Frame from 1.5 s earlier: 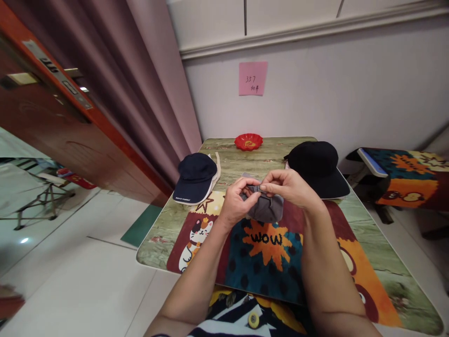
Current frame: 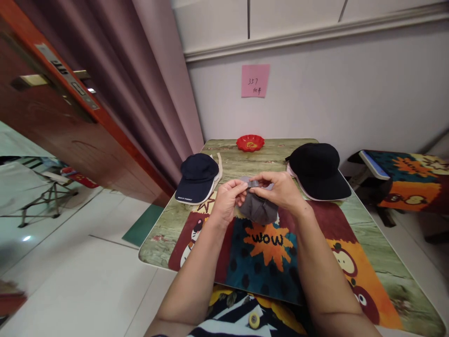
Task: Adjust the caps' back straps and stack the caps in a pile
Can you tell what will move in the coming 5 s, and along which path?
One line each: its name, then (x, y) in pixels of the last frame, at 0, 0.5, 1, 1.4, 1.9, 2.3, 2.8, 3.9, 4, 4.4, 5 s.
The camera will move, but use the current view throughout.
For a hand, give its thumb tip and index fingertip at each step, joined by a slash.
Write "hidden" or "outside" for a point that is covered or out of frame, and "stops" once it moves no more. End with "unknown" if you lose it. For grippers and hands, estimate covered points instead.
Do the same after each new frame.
gray cap with white lettering: (260, 207) (260, 207) (258, 203) (258, 204) (254, 203) (255, 199) (256, 207) (267, 166) (289, 151) (315, 155) (327, 137)
left hand: (250, 184)/(245, 189) (252, 182)/(250, 181) (251, 186)/(246, 190) (256, 196)/(251, 186) (248, 198)/(244, 187) (245, 195)/(242, 192) (224, 182)/(244, 182) (236, 175)/(250, 182) (254, 191)/(258, 195) (262, 202)/(262, 207) (261, 201)/(261, 206)
right hand: (253, 190)/(250, 183) (253, 190)/(248, 182) (261, 187)/(264, 194) (260, 186)/(266, 194) (268, 201)/(272, 201) (273, 181)/(276, 187) (266, 162)/(258, 174) (286, 163)/(284, 157) (309, 154)/(308, 147) (344, 153)/(344, 155) (354, 143)/(350, 145)

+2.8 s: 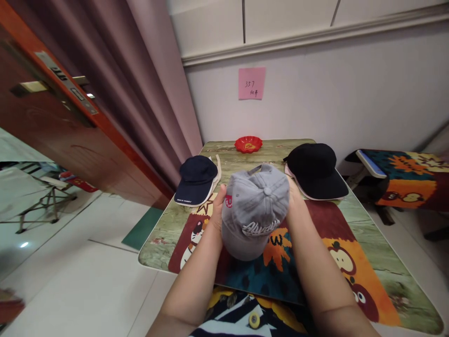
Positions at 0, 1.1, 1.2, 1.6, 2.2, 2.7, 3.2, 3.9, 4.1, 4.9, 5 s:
gray cap with white lettering: (255, 208) (263, 168) (285, 153) (312, 155) (323, 138) (318, 161) (318, 168) (310, 159) stops
left hand: (222, 184)/(243, 183) (234, 177)/(249, 183) (253, 191)/(257, 195) (261, 203)/(261, 208) (260, 202)/(260, 207) (259, 203)/(259, 208) (259, 203)/(259, 208) (259, 205)/(259, 211) (259, 207)/(260, 213) (193, 168)/(184, 166) (195, 168)/(186, 167)
right hand: (264, 163)/(256, 174) (283, 163)/(281, 158) (305, 154)/(304, 147) (340, 152)/(341, 154) (350, 142)/(346, 145) (345, 168)/(342, 171) (346, 179)/(348, 183) (303, 175)/(331, 171) (301, 175)/(331, 167) (256, 193)/(255, 195) (256, 193)/(255, 195)

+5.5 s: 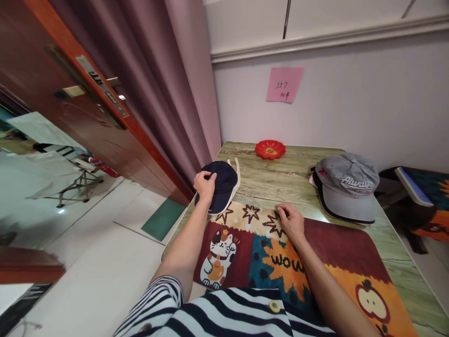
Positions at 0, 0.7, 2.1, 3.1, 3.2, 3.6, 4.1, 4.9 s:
navy blue cap: (218, 184) (215, 174) (277, 202) (277, 221) (279, 218) (280, 215) (281, 219) (277, 213)
left hand: (214, 175)/(211, 175) (204, 159)/(203, 162) (259, 212)/(263, 208) (269, 208)/(269, 205) (271, 202)/(270, 198) (278, 195)/(275, 190) (285, 199)/(287, 194) (275, 194)/(273, 187)
right hand: (280, 209)/(277, 209) (280, 208)/(277, 209) (302, 198)/(297, 197) (291, 211)/(291, 209) (297, 206)/(297, 204) (296, 188)/(291, 192) (286, 191)/(284, 197) (292, 192)/(288, 202)

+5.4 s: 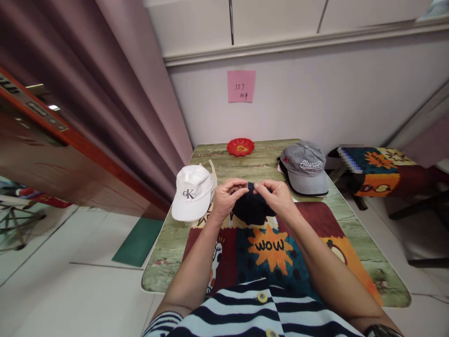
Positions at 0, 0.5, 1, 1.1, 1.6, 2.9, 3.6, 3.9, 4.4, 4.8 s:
left hand: (248, 189)/(246, 184) (248, 192)/(251, 188) (248, 192)/(250, 188) (248, 192)/(250, 188) (248, 194)/(250, 191) (250, 196)/(251, 194) (245, 195)/(245, 200) (241, 188)/(238, 194) (241, 190)/(240, 195) (243, 194)/(244, 197)
right hand: (255, 185)/(255, 195) (255, 189)/(258, 199) (254, 189)/(253, 194) (254, 189)/(254, 195) (259, 189)/(258, 193) (255, 188)/(254, 194) (254, 194)/(254, 198) (256, 193)/(253, 195) (269, 190)/(264, 194) (259, 193)/(261, 199)

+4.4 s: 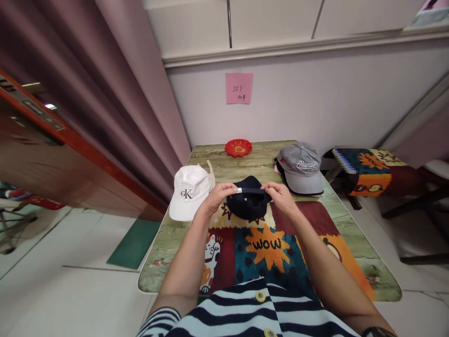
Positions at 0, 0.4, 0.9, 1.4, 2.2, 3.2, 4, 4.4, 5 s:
navy blue cap: (248, 199) (248, 200) (247, 200) (249, 201) (251, 199) (241, 196) (307, 143) (305, 156) (300, 163)
left hand: (239, 189)/(238, 195) (242, 193)/(242, 196) (241, 193)/(241, 196) (224, 205)/(234, 199) (220, 179)/(231, 176) (217, 181)/(233, 174) (246, 210)/(248, 210) stops
right hand: (266, 189)/(262, 193) (257, 192)/(259, 198) (258, 189)/(259, 198) (280, 204)/(266, 187) (278, 178)/(267, 181) (270, 213)/(268, 205) (322, 161)/(326, 158) (321, 171)/(323, 169) (321, 175)/(333, 173)

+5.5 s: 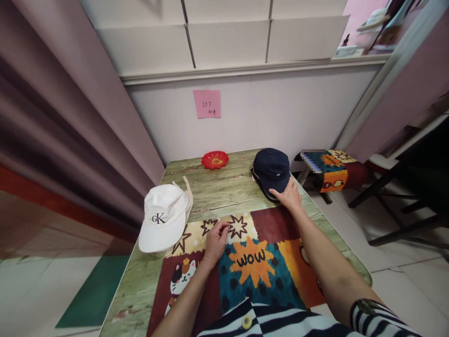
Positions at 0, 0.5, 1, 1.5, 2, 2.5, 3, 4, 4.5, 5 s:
white cap with CK logo: (163, 216) (163, 216) (163, 216) (170, 217) (165, 207) (242, 218) (243, 230) (236, 214) (237, 224) (242, 222)
left hand: (228, 228)/(231, 227) (229, 231)/(232, 231) (206, 223)/(204, 223) (158, 209)/(157, 212) (153, 196)/(150, 201) (222, 209)/(221, 211) (211, 214)/(230, 207) (217, 209)/(214, 210) (223, 213)/(220, 215) (227, 212)/(225, 215)
right hand: (270, 189)/(292, 177) (268, 195)/(285, 181) (245, 212)/(244, 209) (242, 213)/(241, 212) (241, 211)/(238, 209) (258, 201)/(242, 198) (262, 203)/(242, 202) (252, 201)/(248, 197) (243, 232)/(245, 229) (242, 206)/(240, 205)

